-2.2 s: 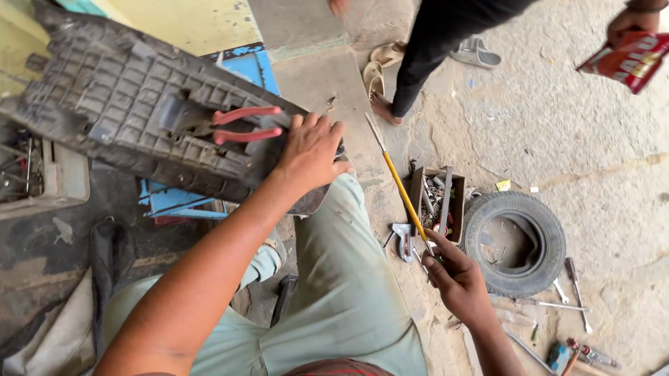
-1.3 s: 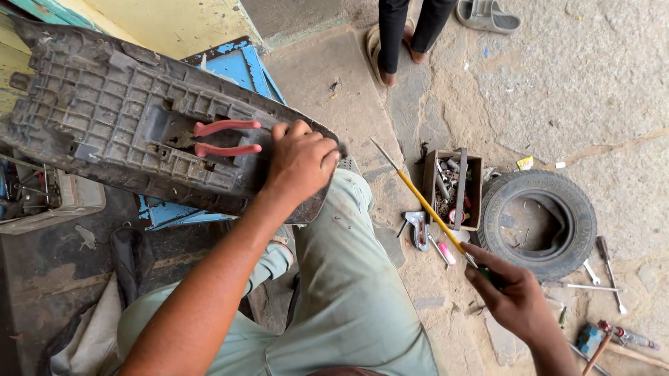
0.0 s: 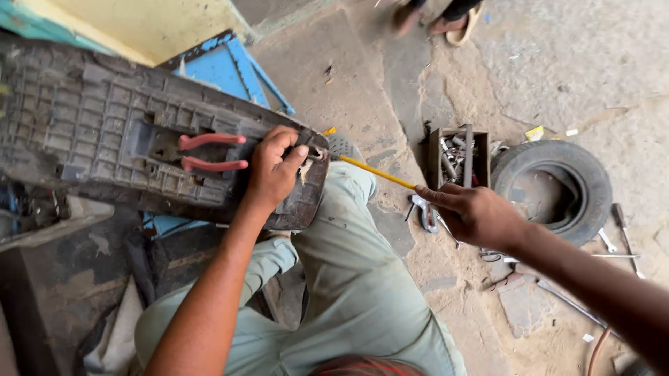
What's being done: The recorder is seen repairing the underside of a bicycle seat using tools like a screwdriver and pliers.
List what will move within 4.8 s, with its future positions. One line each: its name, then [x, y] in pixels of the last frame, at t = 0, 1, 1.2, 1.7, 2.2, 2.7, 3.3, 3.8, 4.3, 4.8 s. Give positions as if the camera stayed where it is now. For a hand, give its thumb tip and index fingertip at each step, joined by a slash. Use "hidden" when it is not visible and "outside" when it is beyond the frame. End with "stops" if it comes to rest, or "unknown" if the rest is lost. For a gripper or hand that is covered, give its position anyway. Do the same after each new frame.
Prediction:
long yellow screwdriver with green handle: [395, 180] [415, 208] [406, 206] [394, 160] [381, 223] [399, 198] [402, 178] [398, 191] [387, 214] [389, 204]
small black scrap of seat cover: [305, 141] [297, 138] [294, 135] [292, 142] [292, 145] [305, 151] [303, 149] [300, 158] [300, 159] [307, 154]
left hand: [304, 149]/[300, 147] [300, 139]/[299, 133] [297, 134]/[299, 129] [295, 144]/[297, 138] [296, 147]/[294, 147] [296, 159]/[307, 161] [299, 157]/[309, 160] [315, 164]/[314, 154] [305, 164]/[307, 150] [303, 166]/[299, 162]
right hand: [439, 210]/[415, 191] [455, 250]/[440, 223] [449, 247]/[433, 224] [448, 186]/[418, 169] [432, 262]/[412, 235] [453, 236]/[430, 213] [451, 201]/[422, 184] [452, 225]/[432, 205] [437, 252]/[417, 227] [436, 241]/[412, 214]

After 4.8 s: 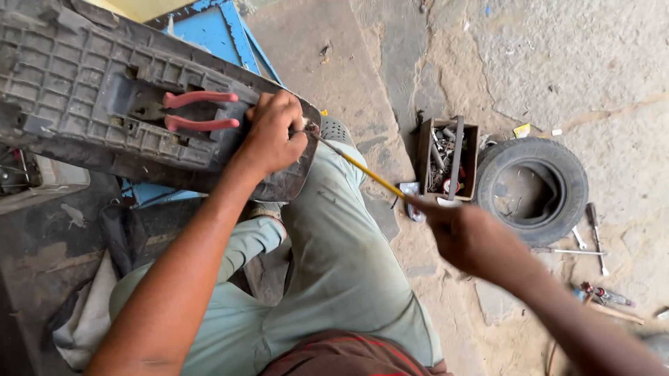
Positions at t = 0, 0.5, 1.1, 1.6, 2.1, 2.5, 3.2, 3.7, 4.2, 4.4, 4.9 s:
long yellow screwdriver with green handle: [385, 184] [384, 158] [371, 193] [386, 183] [397, 155] [386, 170] [383, 193] [385, 179] [404, 116] [407, 145] [386, 177]
black ribbed plastic seat base: [131, 94] [131, 99] [127, 104] [136, 109] [133, 103] [135, 109] [135, 108] [138, 105] [143, 100] stops
left hand: [299, 138]/[295, 132] [304, 123]/[294, 118] [301, 116]/[293, 116] [307, 109]/[302, 114] [308, 111]/[305, 118] [308, 113]/[306, 120] [307, 107]/[305, 110] [309, 105]/[307, 107] [312, 110]/[309, 114] [313, 111]/[311, 112] [307, 102]/[306, 107]
right hand: [428, 225]/[407, 197] [439, 190]/[405, 171] [410, 235]/[394, 208] [431, 225]/[409, 195] [461, 185]/[425, 159] [438, 211]/[412, 185] [413, 231]/[401, 204] [418, 218]/[408, 191] [456, 134]/[430, 119] [441, 163]/[419, 147] [416, 214]/[404, 185]

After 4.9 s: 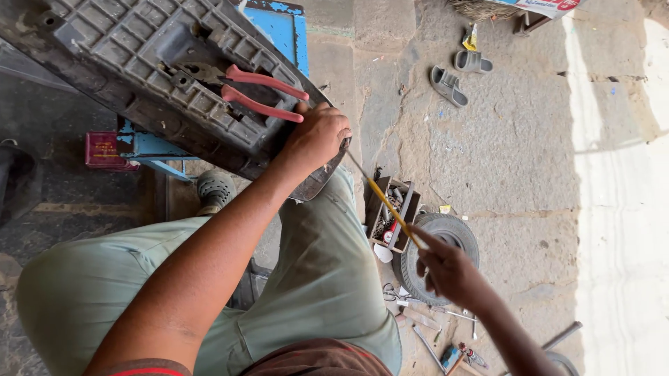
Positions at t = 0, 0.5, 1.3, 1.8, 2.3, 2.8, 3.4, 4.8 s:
long yellow screwdriver with green handle: [395, 214] [364, 231] [290, 201] [331, 236] [331, 236] [338, 240] [302, 217] [230, 140]
black ribbed plastic seat base: [183, 63] [178, 63] [178, 59] [175, 62] [181, 62] [180, 65] [182, 69] [155, 43]
left hand: [349, 131]/[345, 134] [351, 130]/[345, 133] [349, 129]/[345, 128] [348, 132]/[344, 132] [352, 134]/[349, 132] [353, 134]/[349, 134] [355, 133]/[352, 132] [259, 149]/[271, 142]
right hand: [418, 251]/[407, 225] [375, 263]/[368, 247] [258, 213]/[236, 206] [331, 256]/[315, 267] [330, 255]/[320, 265] [337, 256]/[331, 267] [282, 235]/[273, 244] [334, 164]/[322, 146]

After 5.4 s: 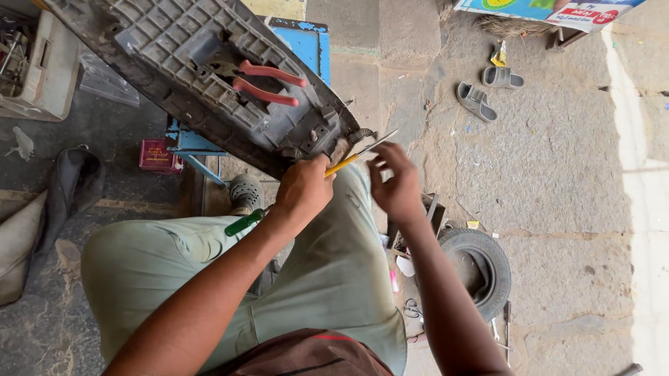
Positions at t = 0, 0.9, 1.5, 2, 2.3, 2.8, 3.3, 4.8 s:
long yellow screwdriver with green handle: [322, 175] [205, 95] [212, 104] [237, 87] [236, 99] [223, 44] [215, 55] [213, 67]
red-handled pliers: [253, 79] [253, 79] [253, 79] [253, 79] [250, 95] [352, 108] [408, 150] [372, 186]
black ribbed plastic seat base: [209, 59] [193, 63] [200, 59] [193, 58] [213, 61] [211, 63] [219, 61] [217, 77]
small black scrap of seat cover: [361, 135] [361, 135] [361, 135] [361, 135] [361, 135] [361, 135] [361, 135] [345, 114]
left hand: [334, 173]/[326, 169] [223, 93]/[223, 86] [222, 107]/[228, 99] [232, 78]/[220, 72] [240, 100]/[233, 90] [238, 41]/[219, 30] [257, 51]/[241, 27] [353, 134]/[351, 131]
right hand: [372, 164]/[373, 149] [304, 141]/[304, 129] [286, 129]/[287, 125] [268, 101]/[285, 56] [256, 128]/[272, 85] [376, 150]/[363, 125] [394, 187]/[389, 180] [379, 220]/[377, 213]

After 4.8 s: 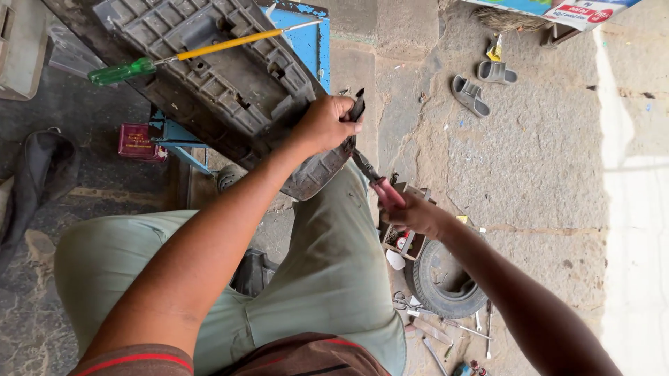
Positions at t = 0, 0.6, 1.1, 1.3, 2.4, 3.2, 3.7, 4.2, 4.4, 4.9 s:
red-handled pliers: [378, 183] [412, 188] [422, 186] [415, 203] [401, 159] [391, 156] [386, 186] [388, 174] [386, 172] [389, 184]
black ribbed plastic seat base: [214, 61] [216, 63] [221, 60] [218, 60] [218, 65] [221, 74] [222, 71] [219, 73] stops
small black scrap of seat cover: [356, 109] [406, 140] [412, 136] [407, 161] hidden hidden hidden hidden hidden hidden
left hand: [360, 128]/[358, 125] [353, 120]/[358, 113] [349, 127]/[355, 123] [346, 129]/[354, 122] [336, 137]/[353, 125] [339, 138]/[357, 125] [341, 137]/[357, 121] [339, 136]/[356, 117] [338, 135]/[356, 117] [346, 123]/[357, 112]
right hand: [383, 218]/[381, 210] [403, 223]/[394, 213] [412, 221]/[400, 207] [409, 228]/[400, 220] [435, 175]/[429, 144] [422, 166]/[429, 142] [394, 213]/[396, 215] [416, 190]/[409, 163] [419, 180]/[413, 156] [391, 215]/[386, 204]

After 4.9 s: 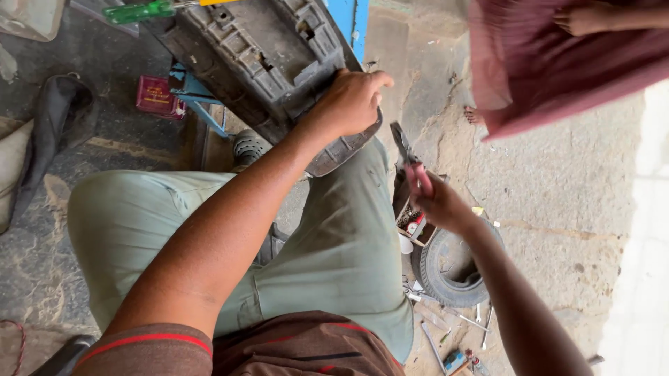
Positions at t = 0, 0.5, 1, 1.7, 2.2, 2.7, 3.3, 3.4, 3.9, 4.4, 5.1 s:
red-handled pliers: [413, 167] [411, 160] [417, 149] [376, 199] [415, 154] [415, 155] [404, 154] [403, 152] [413, 155] [400, 180] [397, 157]
black ribbed plastic seat base: [247, 31] [249, 33] [250, 40] [258, 49] [260, 53] [257, 54] [255, 53] [252, 52] [256, 55] stops
left hand: [376, 96]/[389, 85] [387, 85]/[388, 78] [387, 85]/[386, 76] [386, 81]/[387, 71] [389, 81]/[390, 75] [387, 81]/[389, 78] [384, 80]/[386, 72] stops
right hand: [411, 200]/[407, 187] [424, 176]/[417, 167] [427, 169]/[428, 157] [404, 203]/[394, 188] [450, 170]/[441, 137] [444, 164]/[446, 150] [427, 177]/[431, 142] [434, 171]/[433, 140] [439, 169]/[443, 148] [402, 213]/[402, 208] [409, 170]/[421, 146]

